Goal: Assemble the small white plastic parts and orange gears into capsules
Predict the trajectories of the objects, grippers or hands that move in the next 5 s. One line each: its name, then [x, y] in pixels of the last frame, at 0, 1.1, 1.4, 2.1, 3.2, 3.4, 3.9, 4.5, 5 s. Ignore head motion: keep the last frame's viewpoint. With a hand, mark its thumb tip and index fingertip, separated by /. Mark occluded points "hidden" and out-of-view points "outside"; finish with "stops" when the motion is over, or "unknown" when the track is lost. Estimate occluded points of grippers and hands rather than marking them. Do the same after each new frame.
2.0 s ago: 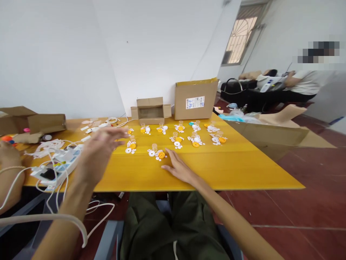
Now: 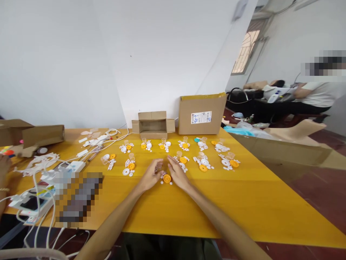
orange gear: [167, 178] hidden hidden hidden [172, 171] [171, 171] [170, 172] [166, 166] [165, 166]
clear plastic capsule: [165, 165] [159, 166] [158, 167] [160, 167] [159, 167] [160, 167] [160, 166] [157, 162] [157, 161]
bunch of small white plastic parts: [163, 174] [162, 174] [162, 175] [165, 169] [165, 170] [165, 170] [162, 171] [159, 167] [158, 167]
left hand: [164, 172]/[164, 162] [161, 172]/[161, 164] [160, 173]/[163, 166] [156, 178]/[163, 164] [157, 176]/[159, 171] [157, 175]/[160, 170] [157, 175]/[159, 168] [153, 172]/[158, 166] [149, 171]/[155, 165]
right hand: [167, 164]/[162, 157] [165, 172]/[160, 174] [166, 172]/[160, 172] [165, 175]/[160, 177] [169, 172]/[164, 169] [166, 172]/[163, 169] [163, 174]/[161, 169] [160, 169]/[159, 167] [162, 177]/[160, 174]

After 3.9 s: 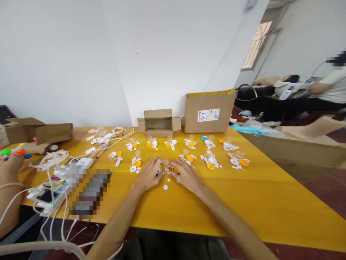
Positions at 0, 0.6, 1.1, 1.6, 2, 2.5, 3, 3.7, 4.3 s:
large white gear: [159, 170] [158, 166] [156, 166] [158, 168] [160, 179] [160, 180] [163, 183] [165, 183] [160, 172]
orange gear: [176, 170] [172, 164] stops
bunch of small white plastic parts: [168, 168] [164, 164] stops
left hand: [163, 172]/[165, 166] [159, 170]/[164, 164] [155, 168]/[160, 163] [157, 170]/[162, 165] [162, 179]/[163, 175] [162, 181]/[163, 176] [166, 187]/[167, 179] [168, 189]/[170, 177] [161, 175]/[164, 168]
right hand: [168, 171]/[167, 167] [165, 167]/[164, 164] [168, 175]/[166, 172] [167, 182]/[167, 181] [174, 182]/[168, 180] [169, 180]/[164, 180] [174, 178]/[167, 179] [174, 178]/[168, 180] [171, 177]/[165, 176]

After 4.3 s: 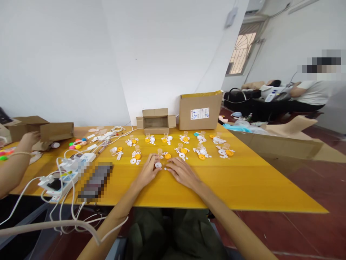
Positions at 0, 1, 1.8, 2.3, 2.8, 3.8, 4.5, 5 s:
left hand: [159, 168]/[161, 161] [158, 164]/[159, 160] [165, 169]/[167, 170] [163, 169]/[165, 171] [162, 168]/[165, 169] [161, 166]/[162, 169] [160, 167]/[161, 169] [160, 170]/[161, 173]
right hand: [168, 169]/[163, 168] [165, 167]/[162, 168] [172, 165]/[170, 166] [168, 167]/[164, 168] [166, 166]/[163, 164] [168, 160]/[166, 158] [170, 164]/[167, 164] [172, 164]/[171, 168]

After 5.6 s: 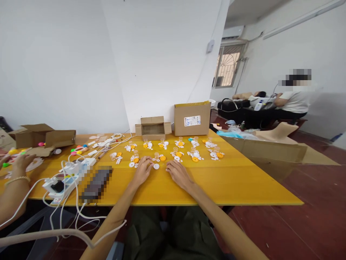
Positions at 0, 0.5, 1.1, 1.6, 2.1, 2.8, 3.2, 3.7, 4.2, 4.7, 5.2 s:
left hand: [152, 164]/[154, 166] [154, 164]/[155, 168] [155, 165]/[156, 168] [155, 165]/[156, 169] [154, 165]/[155, 170] [154, 165]/[156, 169] [154, 166]/[155, 169] [156, 169]/[156, 168] stops
right hand: [167, 169]/[164, 171] [162, 167]/[160, 170] [159, 166]/[156, 169] stops

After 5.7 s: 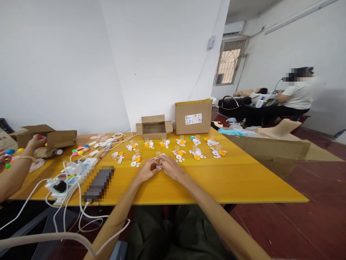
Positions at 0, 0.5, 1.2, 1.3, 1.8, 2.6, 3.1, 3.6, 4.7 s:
right hand: [162, 165]/[158, 168] [161, 166]/[158, 169] [164, 166]/[160, 169] [165, 165]/[160, 169] stops

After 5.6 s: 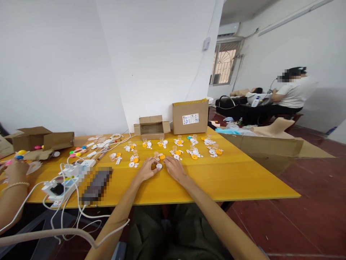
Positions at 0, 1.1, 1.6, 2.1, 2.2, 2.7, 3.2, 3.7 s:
right hand: [167, 163]/[162, 165] [161, 166]/[157, 168] [160, 165]/[158, 168] [161, 165]/[158, 167] [161, 165]/[158, 167] [162, 165]/[157, 167] [161, 164]/[158, 167] [159, 166]/[155, 166]

